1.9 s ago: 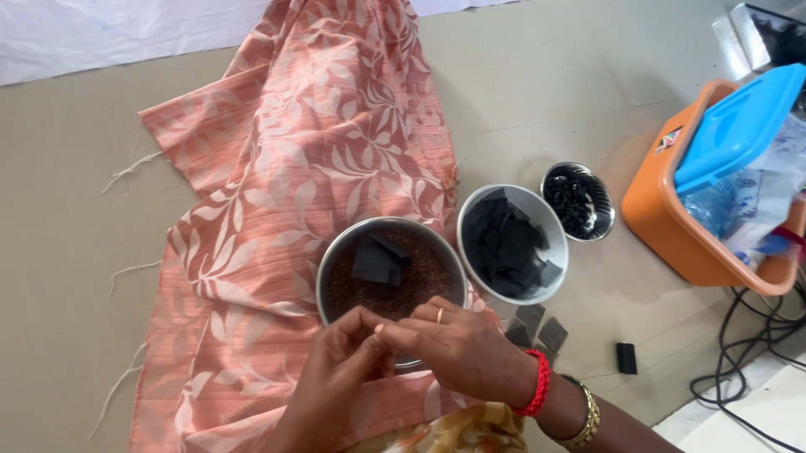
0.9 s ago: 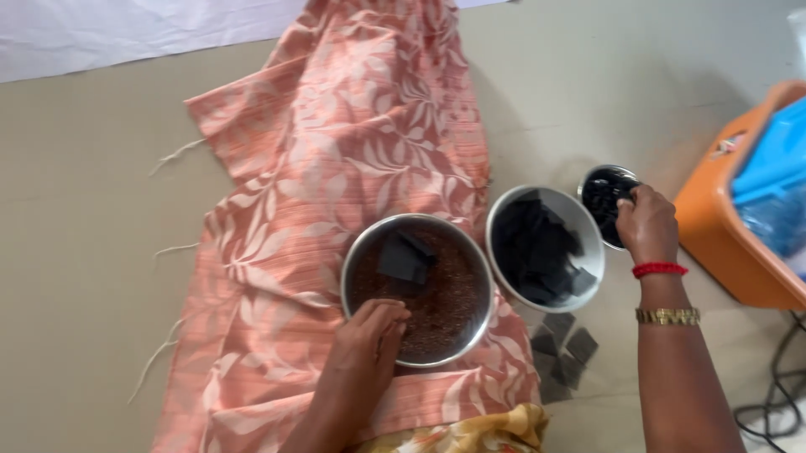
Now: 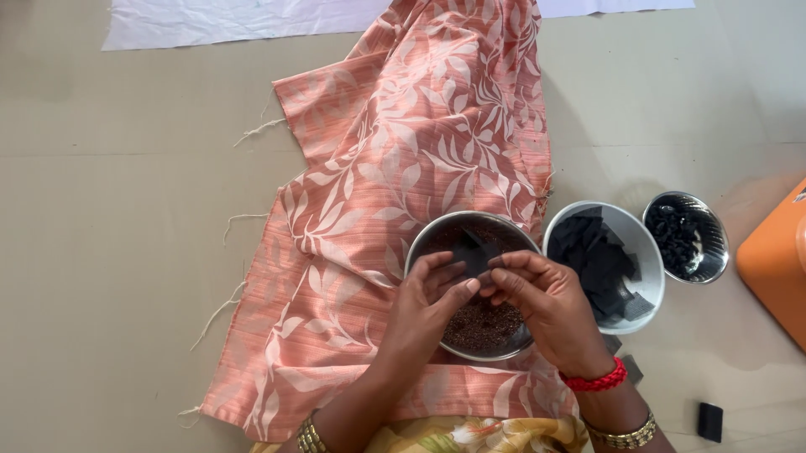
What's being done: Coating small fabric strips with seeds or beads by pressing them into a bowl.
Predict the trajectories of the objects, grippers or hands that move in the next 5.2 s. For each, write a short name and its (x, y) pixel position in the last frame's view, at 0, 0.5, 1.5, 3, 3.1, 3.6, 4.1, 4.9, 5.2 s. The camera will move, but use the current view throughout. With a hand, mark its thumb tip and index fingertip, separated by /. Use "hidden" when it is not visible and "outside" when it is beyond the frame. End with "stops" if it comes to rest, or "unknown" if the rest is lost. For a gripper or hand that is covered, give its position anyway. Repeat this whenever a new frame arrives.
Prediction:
small black fabric piece: (471, 267) (456, 294) (471, 310) (484, 307) (486, 306) (486, 301) (485, 294) (481, 297) (485, 302)
left hand: (471, 283)/(453, 255) (447, 281)/(455, 276) (468, 297)/(482, 295) (473, 306)/(490, 302) (474, 304)/(492, 302) (473, 310)/(475, 302) (462, 304)/(468, 295) (465, 306)/(466, 287) (471, 310)/(473, 291)
right hand: (504, 276)/(493, 266) (483, 323)/(475, 309) (498, 314)/(478, 297) (505, 311)/(497, 299) (505, 308)/(500, 298) (505, 310)/(502, 296) (508, 304)/(504, 287) (504, 316)/(508, 307) (503, 311)/(498, 294)

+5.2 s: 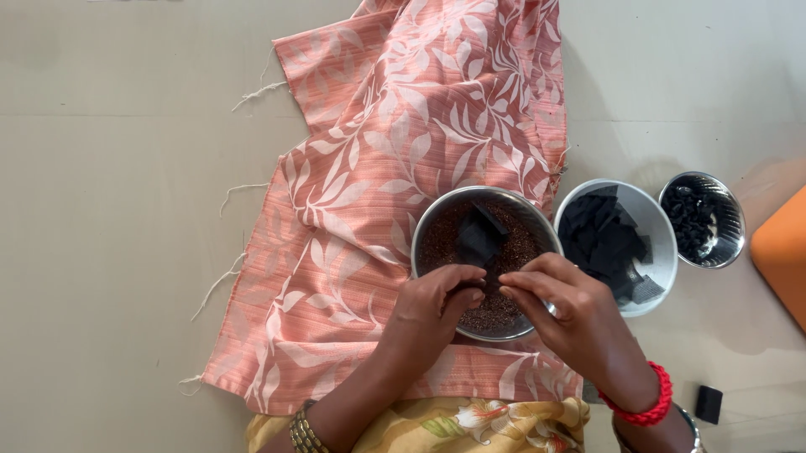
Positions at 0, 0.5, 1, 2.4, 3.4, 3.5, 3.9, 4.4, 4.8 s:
small black fabric piece: (491, 284) (494, 283) (491, 288) (488, 294) (490, 305) (499, 304) (489, 303) (498, 306) (482, 298)
left hand: (477, 292)/(479, 273) (482, 294)/(485, 277) (493, 293)/(490, 279) (484, 302)/(482, 294) (484, 310)/(486, 304) (493, 315)/(492, 309) (480, 304)/(474, 294) (494, 322)/(485, 313) (470, 299)/(458, 286)
right hand: (510, 294)/(506, 277) (507, 311)/(505, 262) (505, 300)/(497, 279) (492, 310)/(486, 292) (512, 316)/(500, 309) (514, 301)/(511, 299) (490, 323)/(481, 267) (505, 296)/(496, 274) (485, 321)/(481, 267)

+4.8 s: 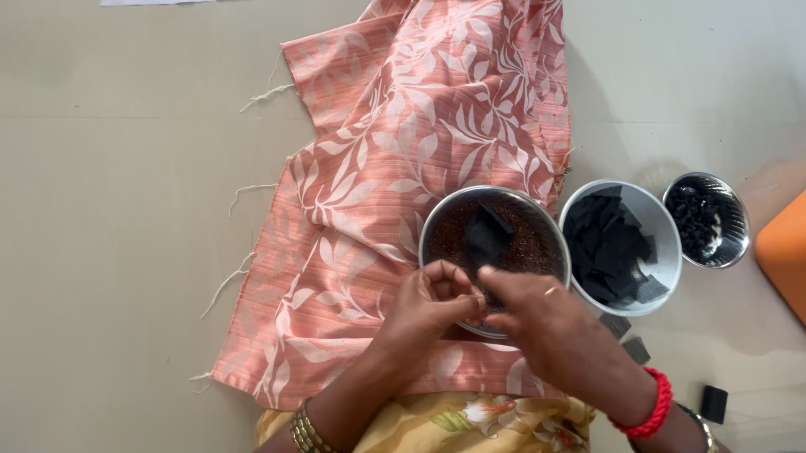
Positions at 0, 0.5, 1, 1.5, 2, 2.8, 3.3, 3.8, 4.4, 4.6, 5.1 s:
small black fabric piece: hidden hidden hidden (491, 219) (515, 222) (484, 258) (473, 282) (482, 292) (486, 291) (487, 292) (495, 294)
left hand: (478, 300)/(466, 287) (494, 331)/(488, 320) (463, 283)/(462, 267) (457, 278)/(462, 257) (492, 259)/(483, 226) (472, 252)/(483, 247) (459, 265)/(472, 261) (476, 278)/(490, 274) (478, 278)/(493, 275) stops
right hand: (493, 322)/(489, 269) (512, 303)/(499, 276) (664, 211)/(665, 201) (502, 231)/(502, 204) (545, 222)/(539, 209) (515, 266)/(509, 249) (496, 298)/(499, 296) (511, 290)/(503, 276) (514, 294)/(508, 277) (512, 297)/(509, 280) (524, 314)/(518, 281)

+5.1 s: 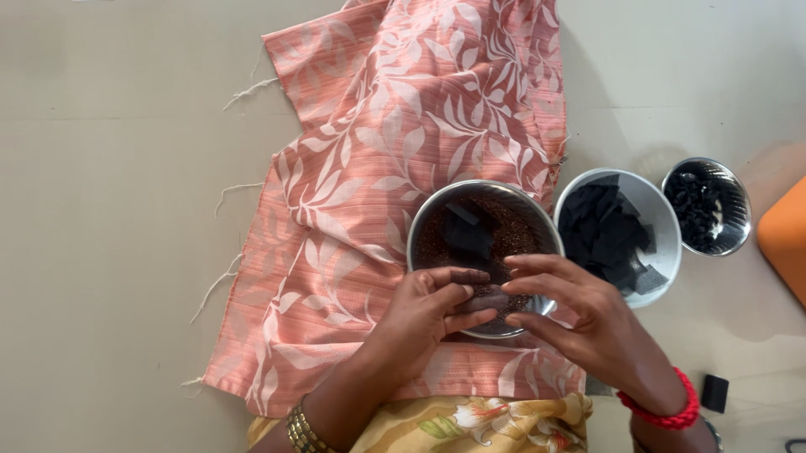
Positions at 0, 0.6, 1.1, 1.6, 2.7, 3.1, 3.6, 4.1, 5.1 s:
small black fabric piece: (485, 296) (490, 291) (491, 281) (492, 282) (504, 292) (503, 296) (491, 293) (490, 317) (480, 308)
left hand: (466, 284)/(486, 281) (477, 285)/(496, 286) (478, 288)/(482, 280) (483, 292)/(486, 282) (489, 300)/(490, 282) (491, 297)/(498, 282) (487, 296)/(489, 290) (477, 307)/(480, 304) (472, 299)/(467, 280)
right hand: (514, 317)/(507, 283) (509, 292)/(506, 283) (510, 292)/(508, 276) (500, 297)/(495, 266) (514, 296)/(507, 271) (510, 298)/(497, 284) (496, 300)/(491, 292) (506, 330)/(496, 323) (490, 332)/(472, 283)

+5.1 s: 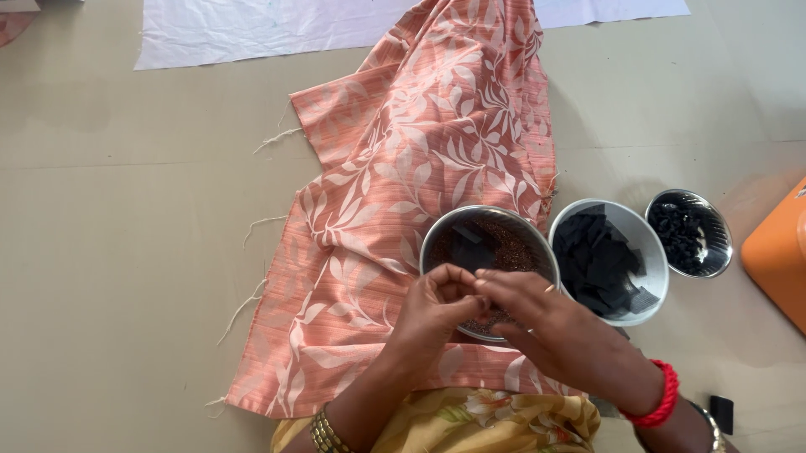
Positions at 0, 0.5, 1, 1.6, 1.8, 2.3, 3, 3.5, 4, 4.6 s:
left hand: (481, 301)/(476, 284) (484, 304)/(473, 296) (482, 304)/(471, 292) (491, 324)/(484, 321) (500, 315)/(493, 304) (490, 312)/(487, 307) (487, 293)/(491, 301) (504, 313)/(504, 295) (465, 299)/(469, 291) (485, 283)/(471, 259)
right hand: (499, 325)/(480, 277) (507, 313)/(495, 297) (501, 301)/(497, 271) (505, 308)/(494, 282) (507, 307)/(500, 282) (501, 310)/(495, 280) (508, 306)/(504, 278) (530, 290)/(522, 264) (563, 228)/(564, 216) (507, 231)/(503, 222)

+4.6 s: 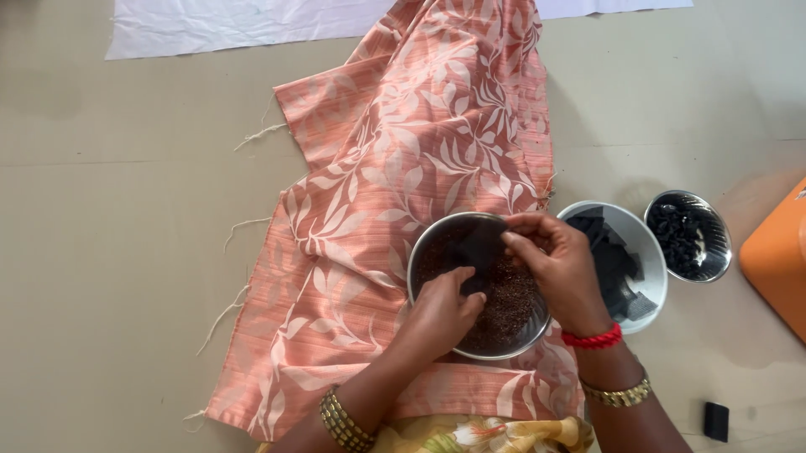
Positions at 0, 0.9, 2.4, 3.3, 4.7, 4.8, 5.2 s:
small black fabric piece: (485, 242) (469, 278) (475, 310) (486, 307) (484, 297) (487, 296) (498, 310)
left hand: (483, 294)/(470, 267) (457, 276)/(466, 265) (462, 300)/(481, 293) (474, 302)/(489, 301) (483, 311)/(476, 292) (483, 312)/(477, 283) (485, 313)/(487, 305)
right hand: (507, 240)/(504, 230) (505, 296)/(504, 280) (516, 310)/(504, 294) (507, 311)/(505, 304) (500, 312)/(490, 295) (507, 307)/(498, 294) (509, 308)/(501, 297)

